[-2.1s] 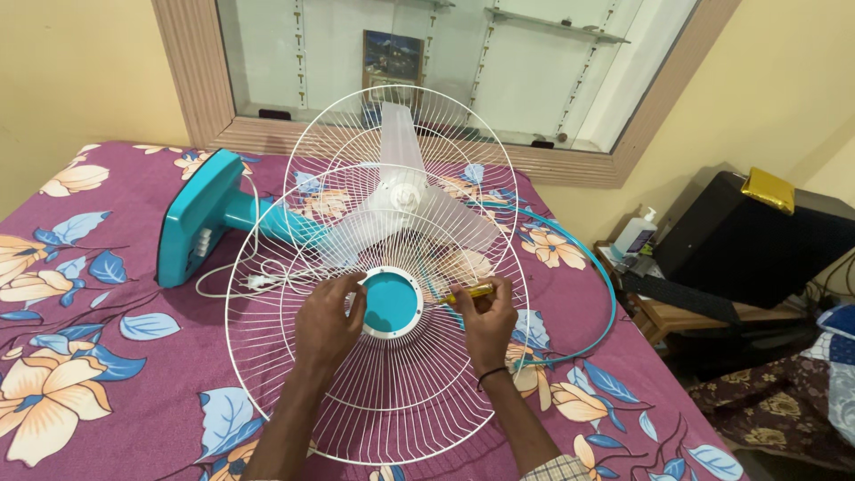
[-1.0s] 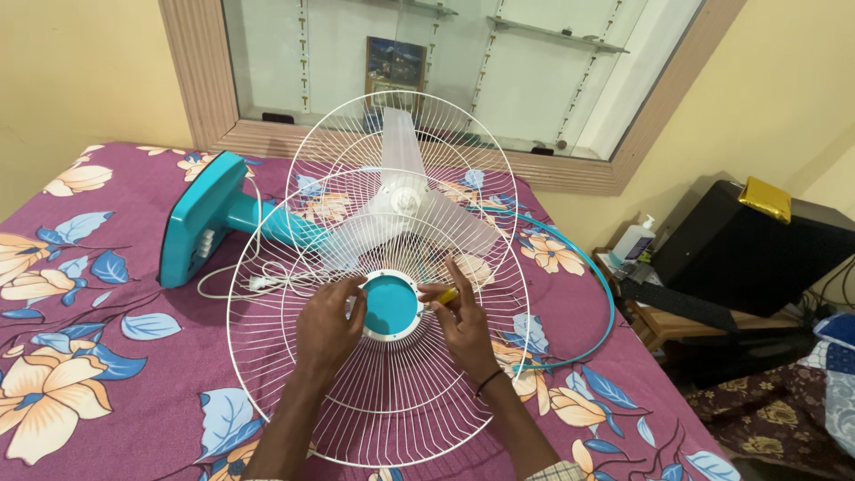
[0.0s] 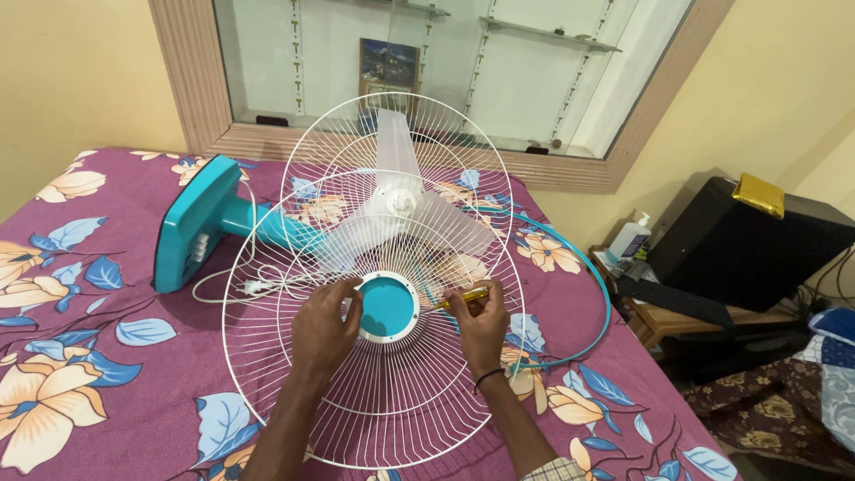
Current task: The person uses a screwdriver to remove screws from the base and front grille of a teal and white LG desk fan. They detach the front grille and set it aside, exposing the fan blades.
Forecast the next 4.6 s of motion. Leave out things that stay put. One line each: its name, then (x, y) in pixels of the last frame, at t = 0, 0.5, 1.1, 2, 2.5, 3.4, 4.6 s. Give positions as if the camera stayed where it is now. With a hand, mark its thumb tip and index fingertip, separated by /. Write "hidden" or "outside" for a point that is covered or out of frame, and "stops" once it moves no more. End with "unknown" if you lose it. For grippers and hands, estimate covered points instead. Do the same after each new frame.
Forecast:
yellow-handled screwdriver: (464, 298) (455, 299) (429, 309) (465, 298) (460, 299) (435, 297) (455, 295)
right hand: (449, 290)/(466, 287) (437, 294)/(457, 292) (420, 314)/(428, 268) (449, 291)/(469, 287) (441, 294)/(464, 288) (426, 303)/(418, 288) (437, 291)/(465, 281)

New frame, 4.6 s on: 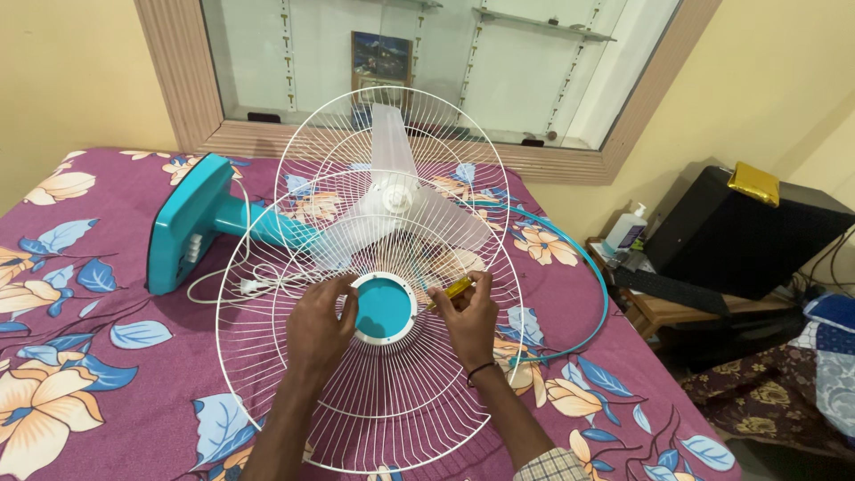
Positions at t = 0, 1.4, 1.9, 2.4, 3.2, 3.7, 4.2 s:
yellow-handled screwdriver: (452, 291) (466, 281) (459, 291) (452, 294) stops
right hand: (432, 287)/(461, 276) (453, 281)/(480, 253) (437, 286)/(468, 277) (429, 290)/(459, 281) (429, 292)/(452, 279) stops

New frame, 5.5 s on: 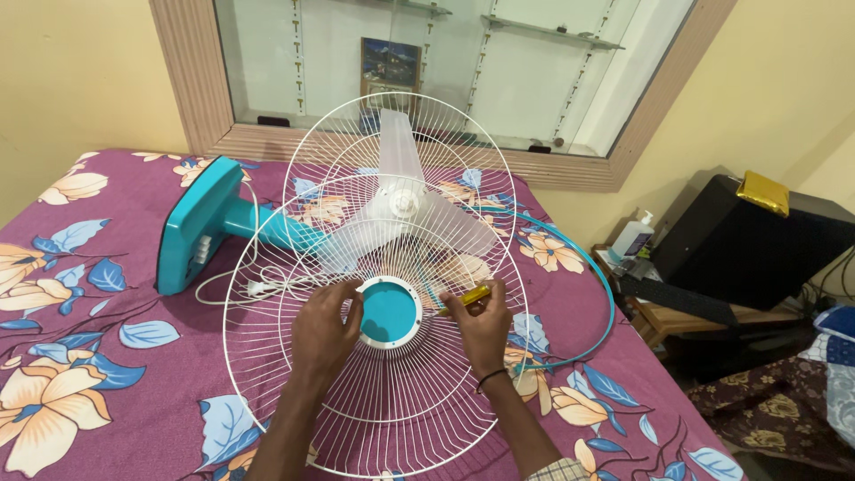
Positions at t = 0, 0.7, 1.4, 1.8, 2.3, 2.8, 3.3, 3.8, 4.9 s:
yellow-handled screwdriver: (466, 298) (461, 300) (457, 301) (454, 301) (448, 304) (451, 304) (485, 287) (436, 304) (426, 440)
right hand: (444, 293)/(470, 286) (436, 295)/(463, 292) (434, 299)/(462, 291) (432, 299)/(459, 291) (426, 305)/(448, 290) (441, 314)/(446, 273) (479, 280)/(475, 274) (432, 319)/(441, 307) (415, 329)/(415, 314)

